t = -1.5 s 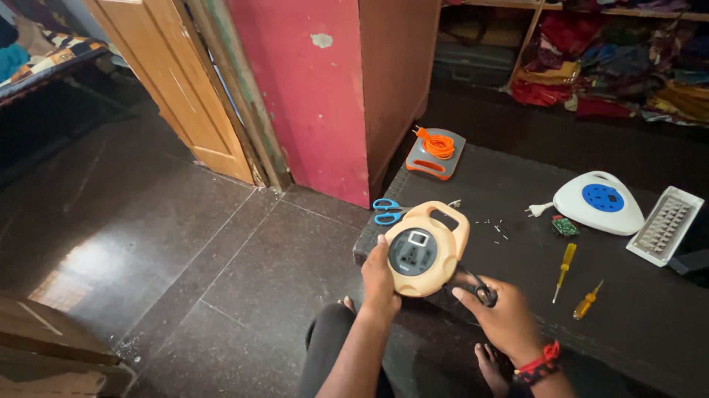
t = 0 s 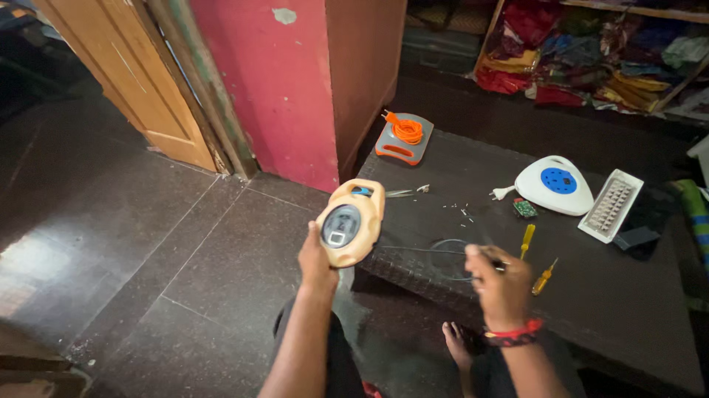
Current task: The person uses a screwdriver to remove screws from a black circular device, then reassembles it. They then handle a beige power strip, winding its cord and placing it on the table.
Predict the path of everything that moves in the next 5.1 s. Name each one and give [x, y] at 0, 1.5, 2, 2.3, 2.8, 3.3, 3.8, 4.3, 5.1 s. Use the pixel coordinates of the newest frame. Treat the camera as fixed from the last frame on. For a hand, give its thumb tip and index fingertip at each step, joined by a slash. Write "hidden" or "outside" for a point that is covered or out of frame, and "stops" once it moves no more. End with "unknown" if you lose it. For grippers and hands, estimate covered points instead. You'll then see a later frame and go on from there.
beige round extension cord reel: [349, 223] [334, 219] [389, 233] [374, 229] [362, 226] [393, 234] [393, 232] [391, 224] [355, 233]
left hand: [312, 223]/[327, 220] [293, 224]/[309, 220] [345, 226]/[354, 225] [334, 223]/[348, 223] [322, 224]/[337, 223] [354, 231]/[364, 232] [356, 226]/[364, 224] [351, 218]/[363, 215] [318, 227]/[327, 229]
right hand: [472, 252]/[469, 263] [534, 251]/[542, 257] [411, 267]/[427, 246] [425, 268]/[428, 264] [466, 261]/[481, 240] [419, 259]/[426, 243] [423, 258]/[425, 264] [432, 254]/[440, 250] [479, 265]/[481, 243]

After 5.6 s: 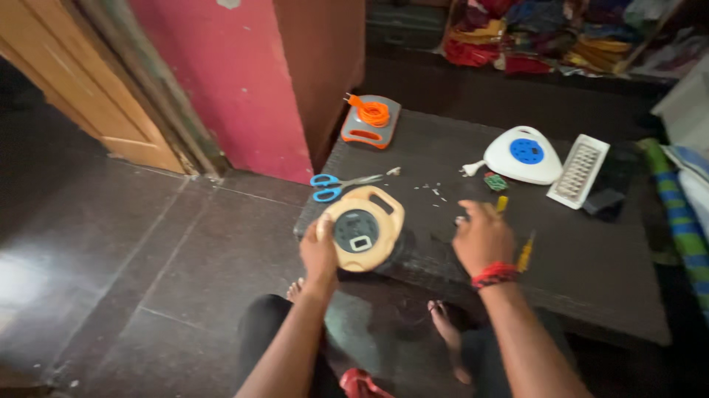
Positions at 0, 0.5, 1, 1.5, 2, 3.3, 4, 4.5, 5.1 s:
beige round extension cord reel: [362, 229] [367, 229] [357, 219] [391, 241] [304, 203] [314, 199] [365, 226] [360, 246] [389, 238]
left hand: [327, 219]/[332, 220] [331, 215]/[334, 219] [321, 216]/[344, 213] [374, 235]/[396, 247] [286, 212]/[311, 209] [283, 202]/[307, 190] [330, 207]/[326, 201] [342, 228]/[325, 223] [366, 218]/[353, 217]
right hand: [461, 222]/[463, 206] [403, 268]/[405, 249] [421, 227]/[413, 232] [421, 224]/[422, 214] [358, 305]/[347, 301] [449, 62]/[446, 57] [416, 238]/[420, 216] [377, 266]/[376, 244] [384, 262]/[387, 238]

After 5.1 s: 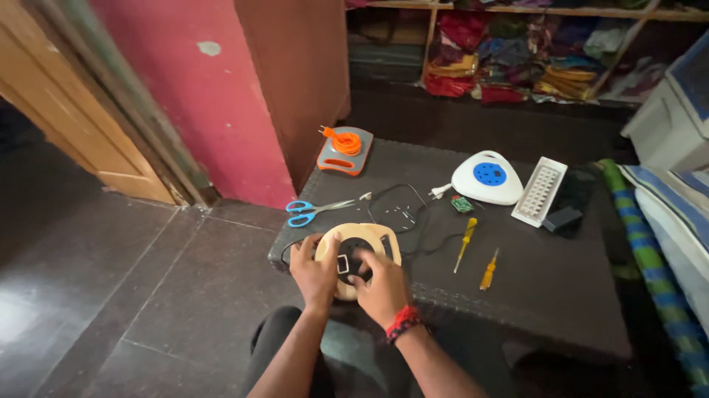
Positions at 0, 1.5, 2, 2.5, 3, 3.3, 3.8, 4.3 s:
beige round extension cord reel: [357, 256] [375, 259] [377, 253] [392, 240] [366, 240] [338, 230] [361, 240] [359, 243]
left hand: [334, 238]/[323, 237] [358, 244]/[347, 236] [356, 239]/[347, 231] [359, 235]/[369, 244] [339, 229]/[351, 225] [311, 225]/[322, 220] [336, 230]/[341, 230] [337, 231]/[337, 236]
right hand: [351, 280]/[354, 257] [367, 271]/[391, 273] [392, 248]/[372, 277] [412, 235]/[403, 246] [386, 239]/[384, 241] [406, 243]/[404, 238] [385, 252]/[387, 227] [377, 267]/[374, 243]

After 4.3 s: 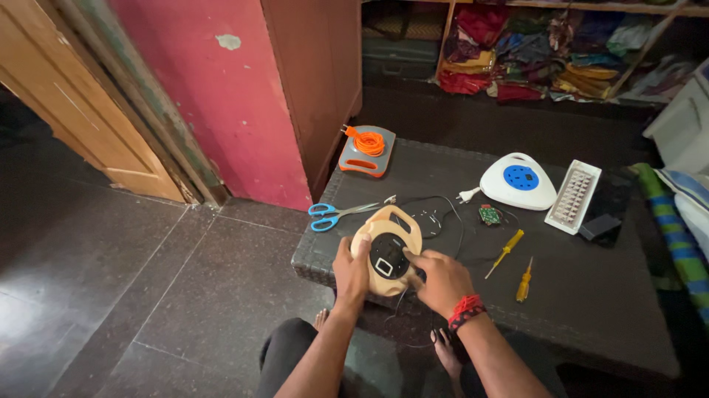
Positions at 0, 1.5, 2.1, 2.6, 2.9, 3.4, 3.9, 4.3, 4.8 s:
beige round extension cord reel: [388, 250] [414, 242] [381, 232] [379, 236] [348, 237] [341, 237] [367, 245] [390, 269] [395, 269]
long yellow screwdriver: [506, 250] [506, 250] [512, 243] [525, 233] stops
left hand: [365, 237]/[363, 242] [394, 246]/[389, 239] [346, 235]/[365, 227] [343, 235]/[361, 227] [312, 237]/[329, 229] [309, 234]/[328, 226] [330, 238]/[345, 236] [359, 261]/[373, 262] [370, 272]/[376, 265]
right hand: [407, 276]/[404, 251] [423, 255]/[407, 275] [494, 261]/[491, 263] [504, 225]/[480, 228] [502, 208]/[500, 199] [526, 221]/[527, 222] [526, 254]/[539, 239] [412, 289]/[414, 266] [399, 288]/[412, 297]

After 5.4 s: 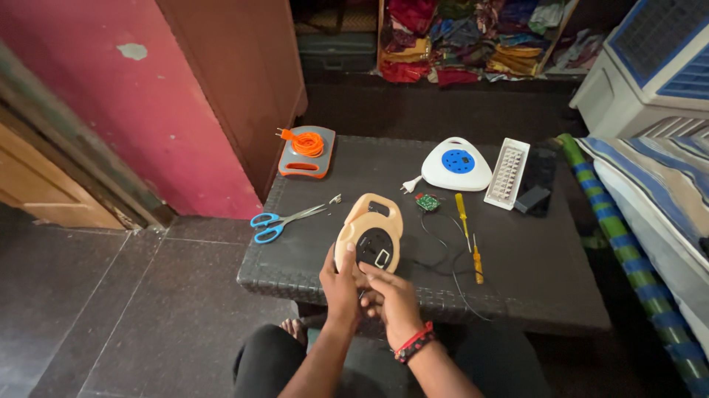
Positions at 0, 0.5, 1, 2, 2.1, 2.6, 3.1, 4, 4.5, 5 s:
beige round extension cord reel: [370, 237] [366, 253] [360, 255] [361, 252] [361, 253] [376, 252] [361, 251] [363, 254] [350, 252] [368, 250]
left hand: [349, 246]/[354, 242] [343, 245]/[351, 244] [335, 248]/[336, 244] [339, 251]/[348, 249] [341, 252]/[349, 247] [362, 261]/[358, 245] [335, 248]/[348, 246] [335, 247]/[347, 244] [322, 246]/[331, 243] [357, 253]/[350, 240]
right hand: [371, 277]/[361, 268] [361, 281]/[378, 248] [362, 273]/[374, 283] [354, 270]/[381, 281] [354, 270]/[379, 285] [390, 264]/[376, 280] [354, 270]/[375, 251] [367, 268]/[379, 250] [344, 278]/[363, 247] [378, 259]/[373, 286]

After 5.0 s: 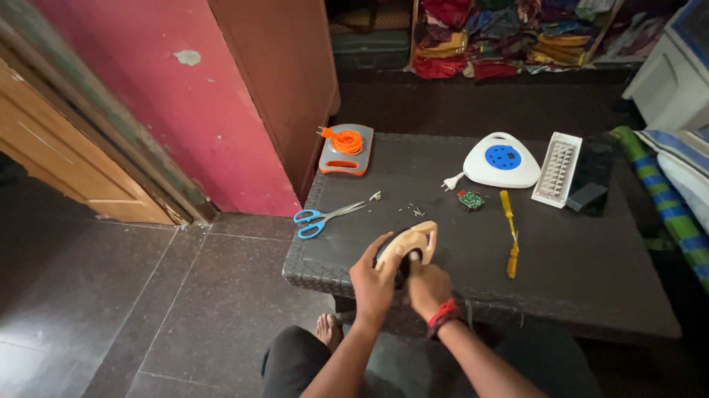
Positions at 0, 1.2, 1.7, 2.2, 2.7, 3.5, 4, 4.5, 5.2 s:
beige round extension cord reel: [407, 247] [403, 242] [393, 238] [374, 233] [365, 225] [356, 216] [308, 214] [370, 241] [387, 262]
left hand: [398, 249]/[390, 236] [395, 249]/[379, 232] [364, 241]/[368, 231] [347, 240]/[354, 230] [335, 238]/[357, 226] [316, 236]/[346, 219] [272, 239]/[294, 217] [341, 234]/[349, 232] [370, 244]/[366, 244]
right hand: [415, 256]/[409, 283] [422, 253]/[402, 264] [437, 240]/[432, 233] [415, 265]/[422, 259] [415, 253]/[413, 269] [421, 262]/[424, 269] [482, 232]/[484, 255] [422, 255]/[423, 225] [398, 279]/[397, 249]

